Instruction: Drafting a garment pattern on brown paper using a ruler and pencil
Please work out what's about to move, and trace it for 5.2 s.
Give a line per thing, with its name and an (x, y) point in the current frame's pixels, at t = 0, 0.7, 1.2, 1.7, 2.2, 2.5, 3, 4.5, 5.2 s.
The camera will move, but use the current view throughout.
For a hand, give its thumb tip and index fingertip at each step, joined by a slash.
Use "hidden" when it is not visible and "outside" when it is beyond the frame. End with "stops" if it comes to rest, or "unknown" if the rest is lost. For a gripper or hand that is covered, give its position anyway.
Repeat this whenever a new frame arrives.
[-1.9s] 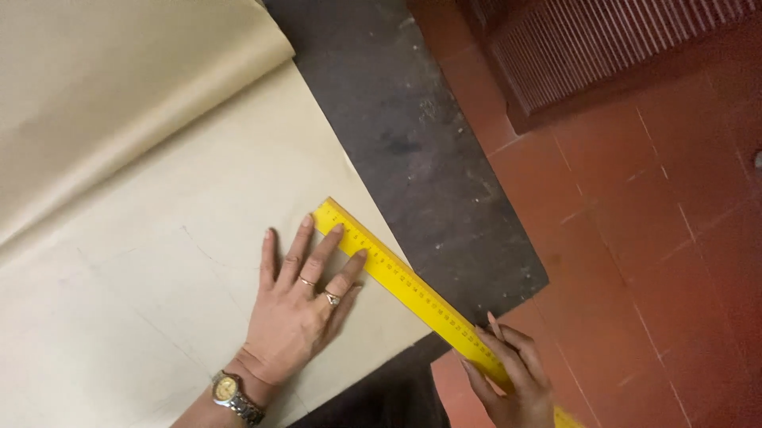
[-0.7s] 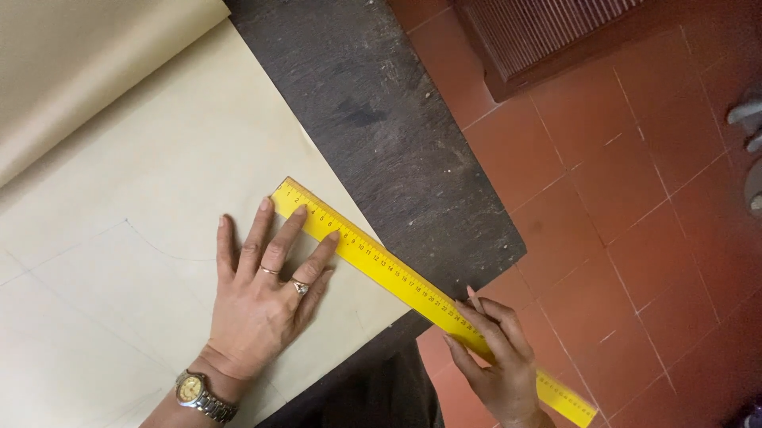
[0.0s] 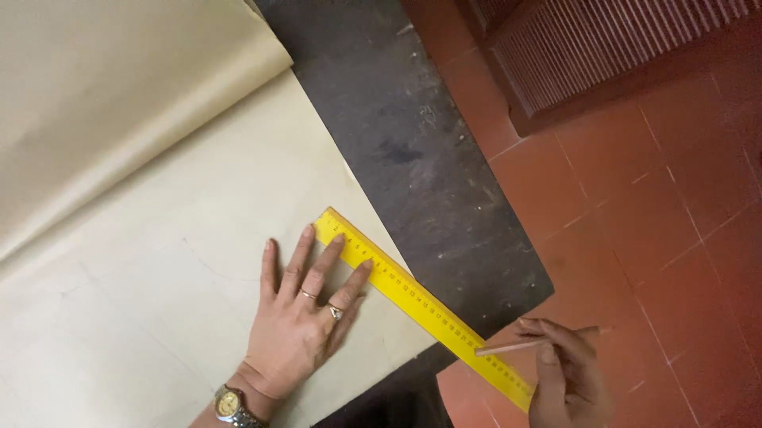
yellow plastic ruler: (448, 329) (453, 332) (446, 329) (463, 340) (455, 361) (450, 358) (452, 338) (274, 327) (272, 323)
brown wooden pencil: (538, 342) (489, 297) (461, 294) (517, 329) (513, 391) (524, 391) (533, 370) (399, 151) (380, 174)
left hand: (361, 296)/(369, 262) (363, 298)/(369, 260) (394, 335)/(396, 276) (386, 328)/(396, 276) (363, 337)/(365, 296) (367, 327)/(367, 283) (371, 312)/(365, 268) (295, 332)/(277, 294) (294, 329)/(277, 288)
right hand: (545, 344)/(534, 323) (477, 295)/(457, 280) (441, 294)/(425, 280) (500, 328)/(476, 312) (475, 401)/(492, 367) (479, 412)/(486, 373) (489, 396)/(498, 355) (374, 157)/(354, 162) (359, 183)/(355, 196)

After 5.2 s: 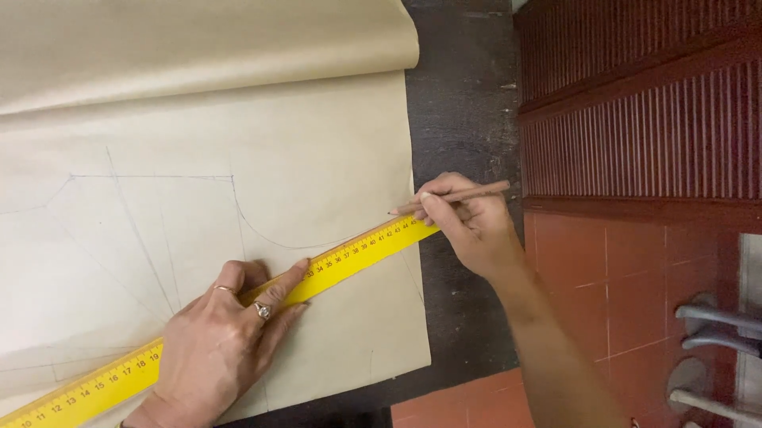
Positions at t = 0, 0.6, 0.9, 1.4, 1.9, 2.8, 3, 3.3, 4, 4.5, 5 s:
yellow plastic ruler: (286, 295) (285, 293) (283, 295) (288, 292) (289, 292) (289, 291) (290, 291) (290, 290) (302, 205) (387, 294) (431, 368)
brown wooden pencil: (450, 199) (450, 199) (450, 200) (454, 193) (450, 193) (440, 195) (436, 198) (439, 208) (485, 342) (454, 375) (478, 419)
left hand: (296, 308)/(300, 261) (297, 307)/(300, 261) (297, 308)/(299, 262) (296, 308)/(300, 263) (295, 308)/(300, 262) (294, 309)/(300, 263) (295, 307)/(299, 262) (293, 309)/(299, 261) (342, 293)/(328, 239) (390, 294)/(383, 283) (381, 286)/(395, 251)
right hand: (427, 198)/(415, 207) (421, 206)/(414, 207) (421, 206)/(413, 209) (429, 195)/(418, 203) (424, 195)/(413, 203) (413, 201)/(400, 211) (409, 204)/(393, 214) (409, 209)/(392, 214) (445, 343)/(455, 322) (410, 377)/(442, 340) (428, 418)/(457, 397)

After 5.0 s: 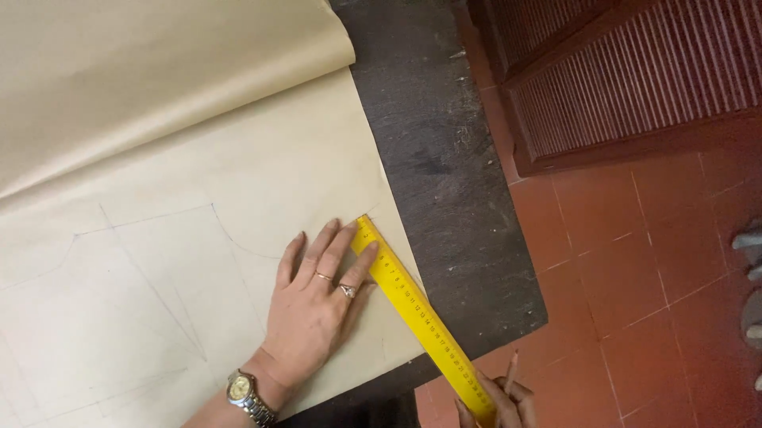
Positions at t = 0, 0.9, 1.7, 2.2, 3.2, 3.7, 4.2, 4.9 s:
yellow plastic ruler: (443, 347) (445, 347) (450, 361) (453, 361) (451, 356) (443, 355) (444, 353) (450, 359)
brown wooden pencil: (507, 390) (508, 387) (497, 408) (497, 407) (500, 407) (508, 392) (508, 389) (502, 411)
left hand: (371, 278)/(374, 243) (374, 281)/(382, 244) (371, 280)/(381, 245) (372, 280)/(381, 246) (373, 283)/(383, 248) (378, 293)/(387, 255) (378, 290)/(384, 251) (378, 286)/(386, 251)

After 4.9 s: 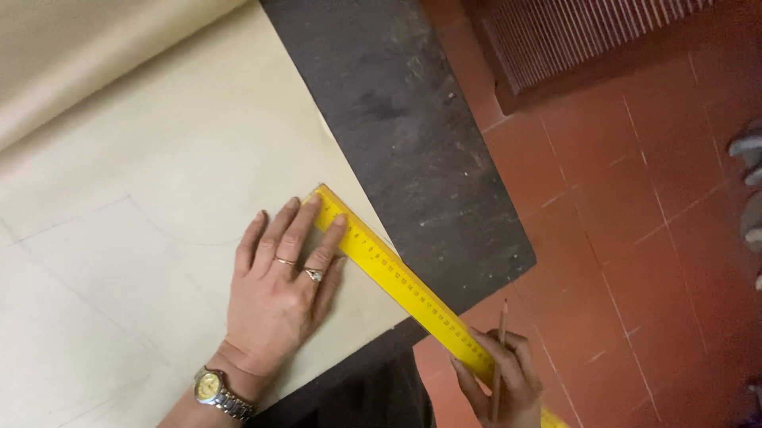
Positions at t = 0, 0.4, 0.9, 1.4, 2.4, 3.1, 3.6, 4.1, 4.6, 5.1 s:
yellow plastic ruler: (436, 319) (445, 319) (445, 317) (441, 312) (410, 291) (410, 292) (413, 292) (432, 304) stops
brown wooden pencil: (499, 359) (510, 352) (475, 278) (475, 270) (479, 267) (479, 266) (476, 264) (466, 267) stops
right hand: (454, 363)/(474, 330) (468, 350)/(486, 322) (442, 269)/(435, 252) (444, 259)/(438, 248) (448, 255)/(440, 246) (448, 254)/(439, 248) (444, 252)/(435, 248) (428, 258)/(421, 251) stops

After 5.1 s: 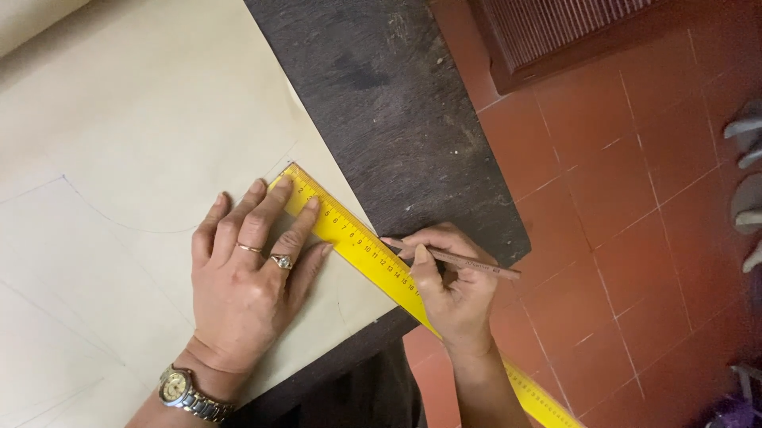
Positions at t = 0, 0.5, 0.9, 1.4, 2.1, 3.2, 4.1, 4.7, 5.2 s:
yellow plastic ruler: (417, 302) (419, 302) (418, 300) (416, 300) (416, 301) (412, 303) (430, 346) outside outside
brown wooden pencil: (451, 258) (455, 257) (450, 258) (450, 259) (458, 258) (451, 263) (522, 384) (391, 386) (439, 326)
left hand: (326, 238)/(316, 199) (326, 236)/(314, 199) (325, 237)/(314, 201) (325, 238)/(313, 201) (323, 238)/(312, 201) (328, 244)/(334, 214) (327, 255)/(327, 223) (214, 406)/(200, 380) outside
right hand: (413, 249)/(405, 242) (416, 248)/(407, 241) (408, 251)/(402, 243) (412, 250)/(404, 243) (417, 247)/(409, 242) (416, 253)/(408, 245) (488, 373)/(497, 343) (343, 422)/(340, 368) (427, 311)/(411, 300)

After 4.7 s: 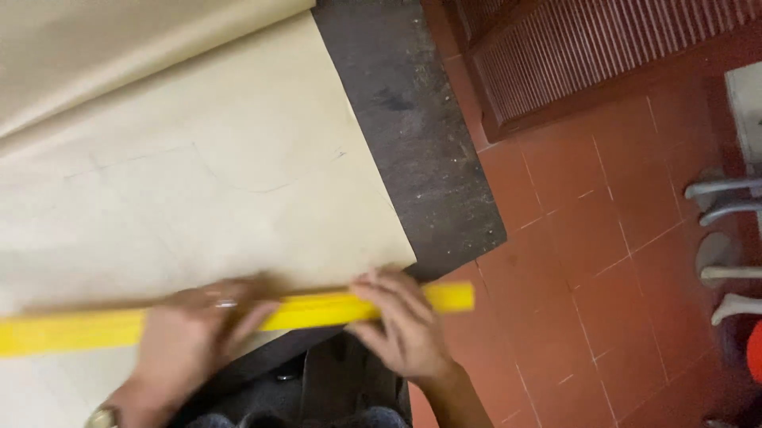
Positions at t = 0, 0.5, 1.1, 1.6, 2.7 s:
yellow plastic ruler: (226, 319) (84, 253) (124, 220) stops
brown wooden pencil: (399, 297) (434, 262) (429, 254) stops
left hand: (269, 308)/(259, 291) (39, 272)/(48, 279) (385, 193)/(369, 190) (383, 201)/(366, 191) (382, 202)/(366, 191)
right hand: (363, 321)/(364, 282) (426, 250)/(415, 245) (425, 250)/(417, 237) (423, 250)/(416, 234) (422, 248)/(410, 237)

